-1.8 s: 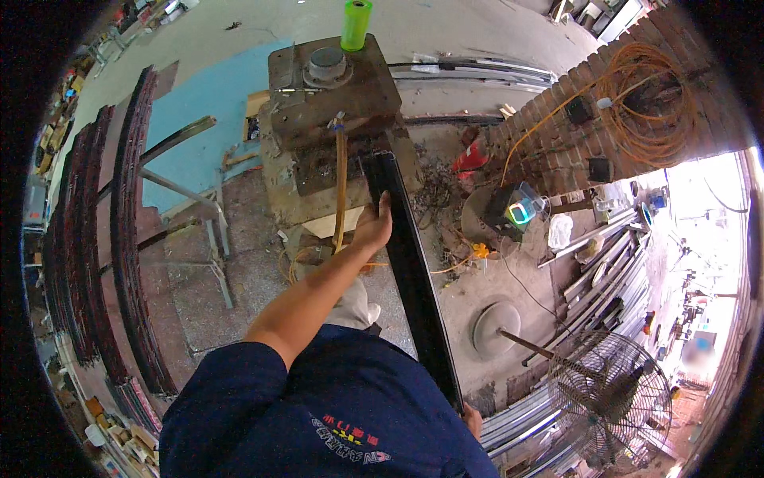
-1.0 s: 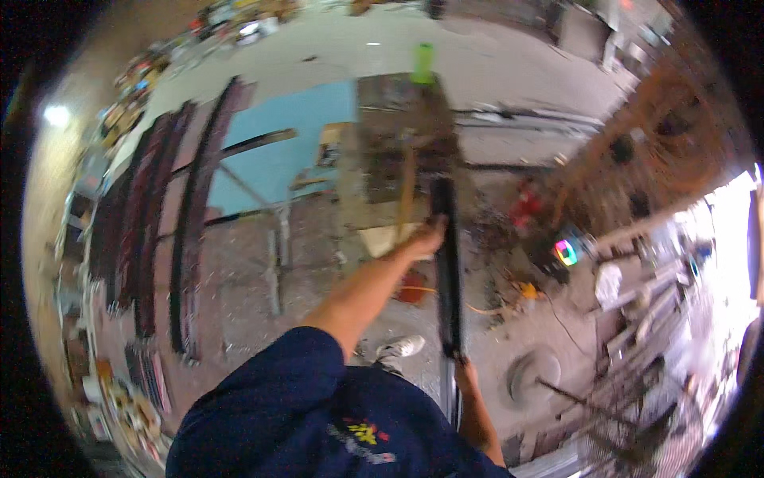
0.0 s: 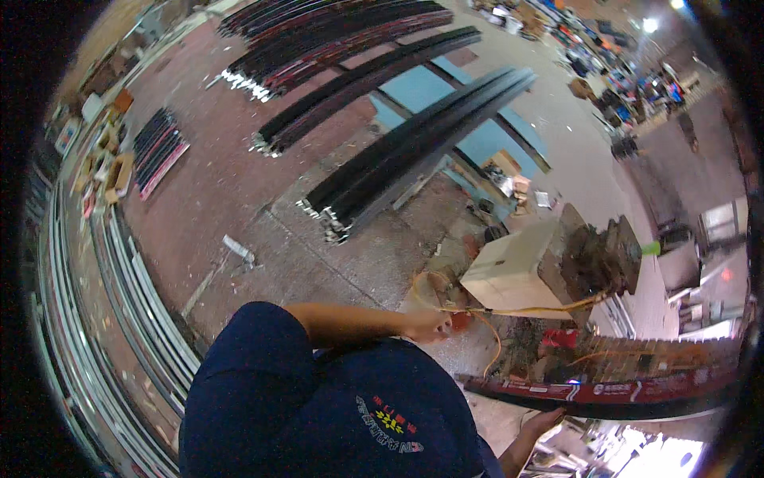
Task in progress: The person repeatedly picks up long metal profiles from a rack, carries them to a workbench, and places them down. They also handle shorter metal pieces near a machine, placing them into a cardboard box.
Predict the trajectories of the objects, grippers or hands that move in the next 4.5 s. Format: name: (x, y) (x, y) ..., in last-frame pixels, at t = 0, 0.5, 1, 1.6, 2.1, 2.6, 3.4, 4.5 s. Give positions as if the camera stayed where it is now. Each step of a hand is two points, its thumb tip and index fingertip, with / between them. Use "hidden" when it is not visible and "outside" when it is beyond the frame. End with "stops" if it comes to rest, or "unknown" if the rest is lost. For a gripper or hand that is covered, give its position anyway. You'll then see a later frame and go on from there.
long black metal profile with red film: (585, 397) (501, 286) (454, 212) (398, 56) (397, 38) (396, 45) (407, 40) (407, 40)
long black metal profile with red film: hidden hidden hidden hidden (443, 100) (443, 100) (447, 97) (469, 93)
left hand: (446, 341)/(445, 330) (438, 323)/(438, 263) (418, 262)/(420, 209) (384, 83)/(371, 49) (395, 54)/(384, 32) (392, 61)/(382, 41) (445, 105)/(430, 97) (452, 113)/(451, 83)
right hand: (558, 405)/(564, 401) (517, 295)/(512, 279) (463, 221)/(444, 219) (474, 277)/(473, 277) (499, 291)/(500, 288) (485, 295)/(487, 295) (482, 290)/(481, 297) (481, 294)/(479, 294)

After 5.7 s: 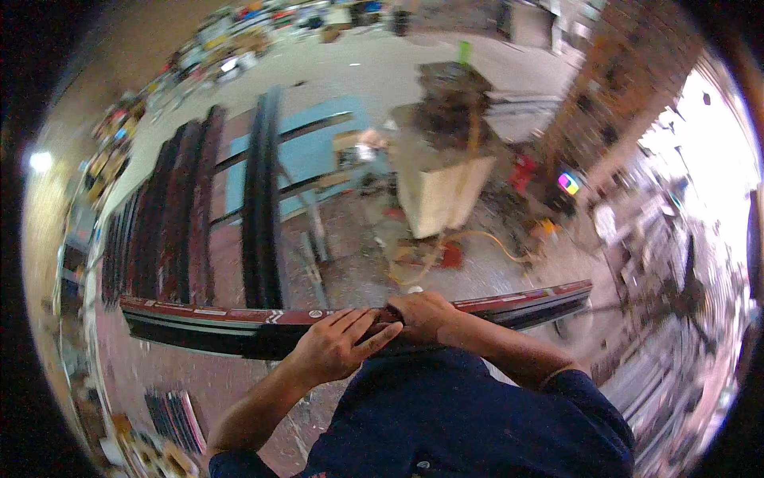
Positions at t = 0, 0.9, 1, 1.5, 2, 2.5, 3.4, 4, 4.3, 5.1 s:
long black metal profile with red film: (352, 325) (532, 385) (529, 394) (519, 423) (511, 418) (531, 347) (514, 223) (513, 211) (508, 209) (508, 204)
left hand: (372, 344)/(403, 324) (401, 378)/(392, 371) (400, 375)/(391, 368) (406, 367)/(405, 360) (404, 334)/(400, 327) (466, 284)/(456, 279) (494, 149)/(481, 163) (482, 147)/(467, 159) (477, 157)/(461, 166) (481, 150)/(466, 164)
right hand: (391, 332)/(395, 313) (542, 408)/(537, 421) (541, 407)/(537, 421) (526, 416)/(524, 429) (518, 414)/(516, 430) (543, 395)/(536, 415) (547, 302)/(541, 312) (558, 293)/(553, 305) stops

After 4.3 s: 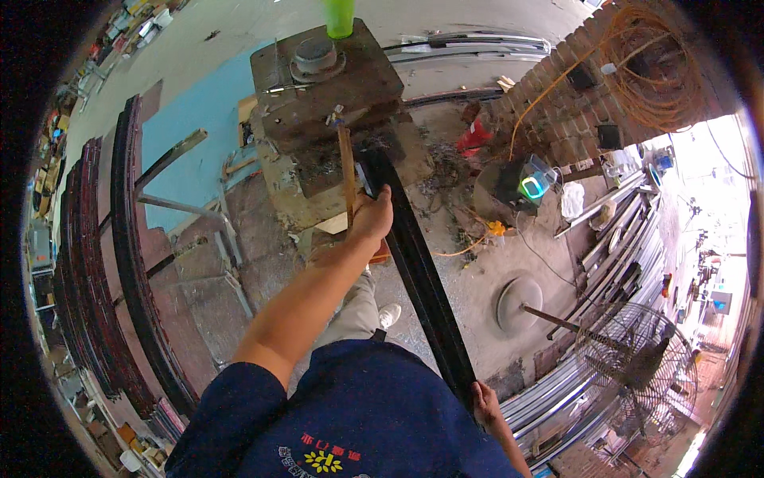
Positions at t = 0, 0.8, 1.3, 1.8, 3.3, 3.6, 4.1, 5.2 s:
long black metal profile with red film: (421, 281) (418, 280) (409, 282) (458, 317) (492, 310) (444, 301) (441, 294) (440, 277)
left hand: (382, 190)/(360, 195) (384, 186)/(364, 200) (380, 177)/(360, 185) (467, 250)/(464, 228) (500, 382)/(489, 372) (416, 207)/(400, 212) (398, 192)/(390, 198) (400, 193)/(379, 192)
right hand: (473, 385)/(469, 390) (472, 384)/(469, 388) (439, 338)/(434, 340) (445, 372)/(453, 367) (487, 418)/(488, 413) (474, 407)/(474, 402) (484, 401)/(486, 399) (491, 407)/(497, 403)

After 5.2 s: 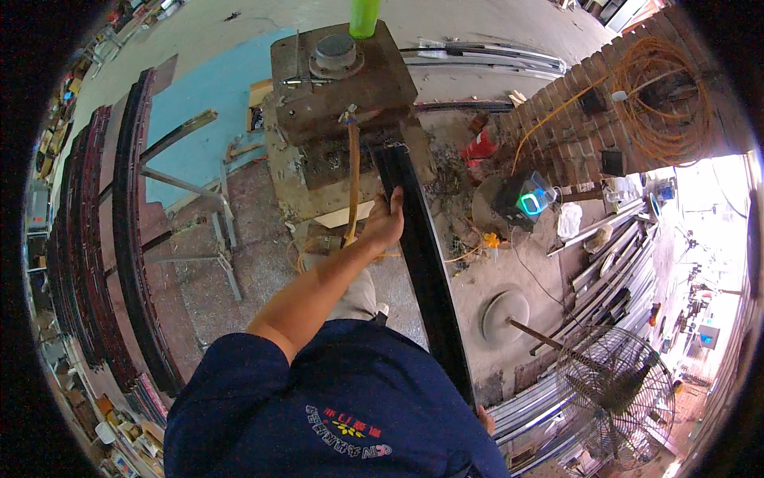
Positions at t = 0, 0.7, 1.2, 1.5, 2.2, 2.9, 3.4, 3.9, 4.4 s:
long black metal profile with red film: (430, 281) (419, 279) (404, 291) (423, 292) (367, 279) (190, 400) (133, 355) (106, 273) (111, 243)
left hand: (399, 195)/(378, 192) (390, 189)/(375, 186) (377, 249)/(366, 240) (405, 291)/(394, 277) (323, 400)/(288, 362) (212, 418)/(177, 402) (145, 378)/(123, 370) (111, 285)/(98, 282) (116, 240)/(98, 239)
right hand: (469, 413)/(476, 410) (441, 353)/(448, 342) (436, 346)/(432, 348) (456, 350)/(450, 347) (364, 321)/(375, 293) (178, 389)/(180, 373) (274, 306)/(279, 309) (305, 270)/(309, 260) (352, 273)/(358, 271)

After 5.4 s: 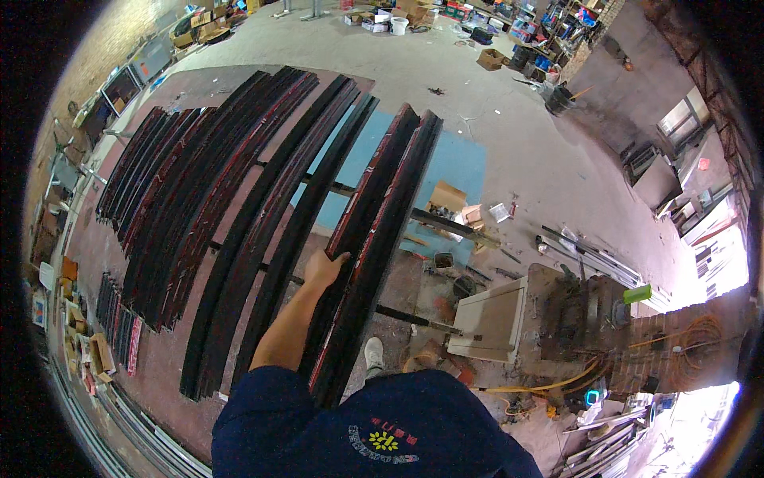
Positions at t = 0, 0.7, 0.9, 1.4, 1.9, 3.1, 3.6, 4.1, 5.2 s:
long black metal profile with red film: (341, 249) (349, 301) (380, 360) (436, 428) outside outside outside outside outside
left hand: (348, 256)/(325, 256) (331, 353)/(303, 347) (341, 422)/(314, 416) outside outside outside outside outside outside
right hand: (482, 418)/(484, 417) (469, 407)/(470, 403) (466, 418)/(466, 417) (459, 460)/(459, 454) outside outside outside outside outside

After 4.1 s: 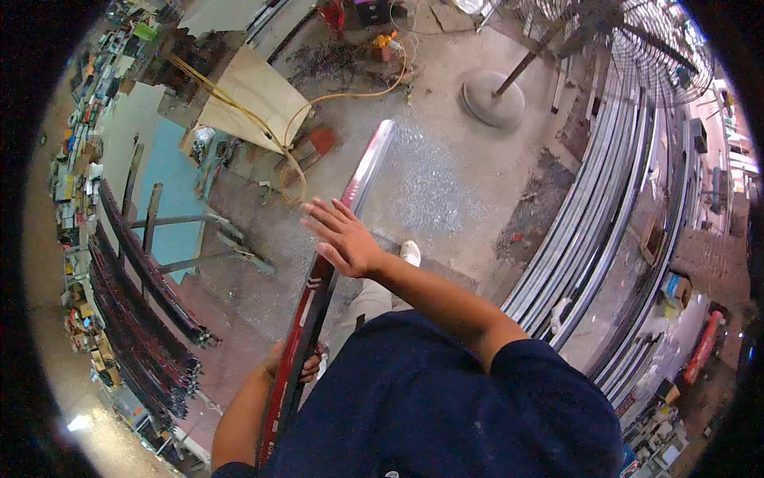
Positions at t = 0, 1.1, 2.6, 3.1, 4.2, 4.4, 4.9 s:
long black metal profile with red film: (316, 293) (305, 330) (295, 304) (286, 295) (295, 335) (294, 327) (301, 313)
left hand: (297, 332)/(321, 351) (296, 353)/(312, 367) (285, 345)/(299, 357) (273, 347)/(289, 358) (283, 374)/(290, 384) (282, 370)/(290, 383) (285, 359)/(293, 372)
right hand: (319, 249)/(306, 223) (332, 316)/(318, 297) (291, 269)/(309, 265) (276, 271)/(302, 253) (287, 316)/(291, 329) (288, 312)/(292, 323) (292, 298)/(299, 308)

